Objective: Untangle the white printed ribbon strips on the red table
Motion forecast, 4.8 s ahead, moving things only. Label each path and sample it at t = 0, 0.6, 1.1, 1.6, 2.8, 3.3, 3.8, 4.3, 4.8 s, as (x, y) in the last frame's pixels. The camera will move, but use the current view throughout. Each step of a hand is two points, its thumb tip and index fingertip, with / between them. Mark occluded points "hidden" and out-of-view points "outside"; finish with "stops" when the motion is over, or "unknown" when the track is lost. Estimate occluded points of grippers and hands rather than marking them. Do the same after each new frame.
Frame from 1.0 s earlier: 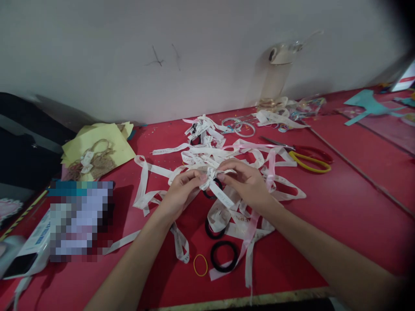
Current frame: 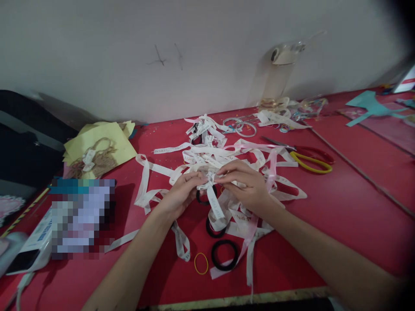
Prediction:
white ribbon bow on black hair tie: (209, 182) (209, 175) (210, 177) (212, 173) (210, 172) (209, 177) (214, 177) (216, 179) (214, 181)
left hand: (210, 178)/(203, 187) (205, 171)/(204, 181) (211, 175)/(211, 182) (209, 176)/(211, 179) (210, 176)/(205, 170) (208, 174)/(205, 176) (216, 182)/(213, 181) (218, 183)/(219, 183) (216, 184)/(217, 185)
right hand: (222, 182)/(216, 183) (218, 185)/(213, 181) (215, 185)/(215, 183) (216, 177)/(216, 177) (215, 180)/(213, 179) (213, 186)/(210, 187) (217, 181)/(216, 173) (219, 174)/(221, 178) (218, 176)/(220, 179)

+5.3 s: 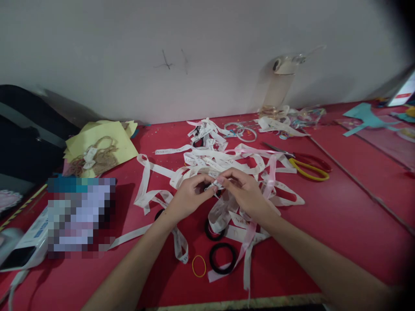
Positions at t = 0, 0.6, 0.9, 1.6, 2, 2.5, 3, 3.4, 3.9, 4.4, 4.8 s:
left hand: (217, 186)/(218, 187) (211, 178)/(211, 180) (212, 180)/(213, 181) (213, 179)/(212, 184) (212, 177)/(211, 183) (216, 183)/(213, 178) (211, 184)/(217, 183) (213, 181)/(221, 173) (210, 178)/(216, 172) (209, 179)/(216, 173) (214, 184)/(222, 173)
right hand: (220, 177)/(219, 182) (219, 178)/(218, 177) (220, 181)/(218, 172) (225, 177)/(221, 174) (224, 172)/(222, 174) (222, 175)/(220, 180) (222, 177)/(220, 171) (222, 178)/(221, 168) (222, 181)/(218, 179) (222, 184)/(214, 183) (222, 177)/(220, 171)

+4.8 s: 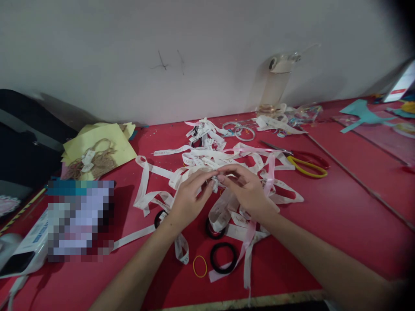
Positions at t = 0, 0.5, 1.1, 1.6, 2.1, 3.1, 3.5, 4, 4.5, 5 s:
white ribbon bow on black hair tie: (217, 181) (217, 177) (211, 179) (209, 178) (206, 180) (215, 185) (215, 183) (214, 182) (212, 179) (207, 181)
left hand: (213, 183)/(221, 173) (212, 180)/(216, 174) (207, 176)/(208, 178) (210, 179)/(208, 176) (208, 177)/(204, 177) (219, 188)/(216, 186) (218, 187)/(215, 185) (217, 184)/(214, 186) (212, 178)/(210, 180) (207, 174)/(204, 179)
right hand: (220, 177)/(218, 171) (221, 175)/(224, 167) (213, 185)/(216, 189) (215, 186)/(209, 185) (215, 184)/(207, 180) (224, 183)/(220, 180) (221, 182)/(217, 181) (222, 181)/(218, 178) (220, 178)/(219, 175) (214, 185)/(211, 187)

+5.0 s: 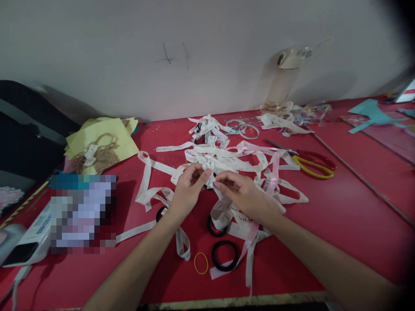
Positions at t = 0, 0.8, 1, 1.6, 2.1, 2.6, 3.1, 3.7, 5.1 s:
white ribbon bow on black hair tie: (210, 178) (220, 179) (221, 179) (213, 178) (212, 177) (213, 177) (210, 175) (209, 176) (217, 181)
left hand: (211, 171)/(207, 176) (218, 176)/(221, 178) (220, 178)/(223, 181) (214, 177)/(213, 176) (216, 180)/(214, 174) (216, 180)/(215, 175) (211, 174)/(210, 174) (213, 176)/(214, 169) (224, 188)/(217, 181)
right hand: (217, 183)/(214, 184) (225, 174)/(220, 176) (226, 175)/(223, 177) (222, 185)/(217, 181) (221, 181)/(217, 176) (223, 180)/(220, 179) (219, 183)/(216, 185) (216, 186)/(222, 197) (224, 177)/(222, 182)

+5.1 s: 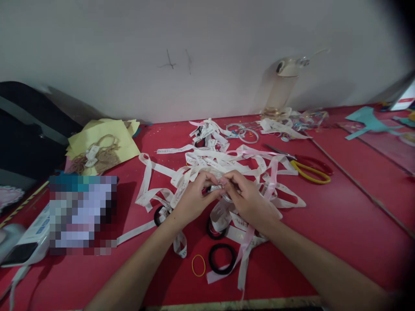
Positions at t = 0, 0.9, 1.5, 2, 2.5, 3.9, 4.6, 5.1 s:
white ribbon bow on black hair tie: (217, 184) (225, 178) (225, 179) (224, 180) (226, 182) (223, 185) (229, 184) (233, 189)
left hand: (224, 191)/(217, 185) (214, 183)/(217, 180) (216, 186)/(220, 180) (224, 184)/(224, 186) (226, 186)/(226, 187) (222, 174)/(224, 184) (225, 173)/(227, 182) (228, 175)/(230, 178)
right hand: (224, 181)/(222, 186) (237, 169)/(231, 168) (233, 169)/(228, 169) (232, 172)/(226, 178) (229, 171)/(225, 180) (224, 181)/(223, 180) (229, 176)/(228, 176) (237, 174)/(235, 176)

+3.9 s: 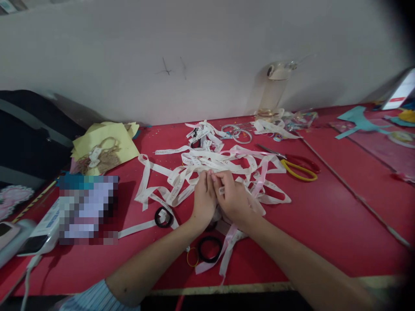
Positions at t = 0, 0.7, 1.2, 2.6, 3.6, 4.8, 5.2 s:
black hair tie with white ribbon: (163, 217) (163, 217) (163, 217) (163, 217) (160, 220) (243, 160) (255, 166)
thick black hair tie: (209, 249) (209, 249) (209, 249) (209, 249) (209, 249) (209, 249) (205, 241)
pink satin ribbon: (231, 236) (231, 236) (231, 236) (231, 236) (231, 236) (231, 236) (218, 249)
left hand: (212, 173)/(214, 182) (214, 172)/(217, 181) (217, 174)/(219, 177) (238, 207)/(236, 210) (248, 242)/(240, 237) (251, 241)/(249, 225) (247, 233)/(251, 206)
right hand: (214, 180)/(213, 179) (219, 174)/(218, 175) (225, 173)/(223, 175) (180, 154)/(174, 155) (169, 224)/(161, 221) (250, 159)/(250, 158) (258, 159)/(257, 165)

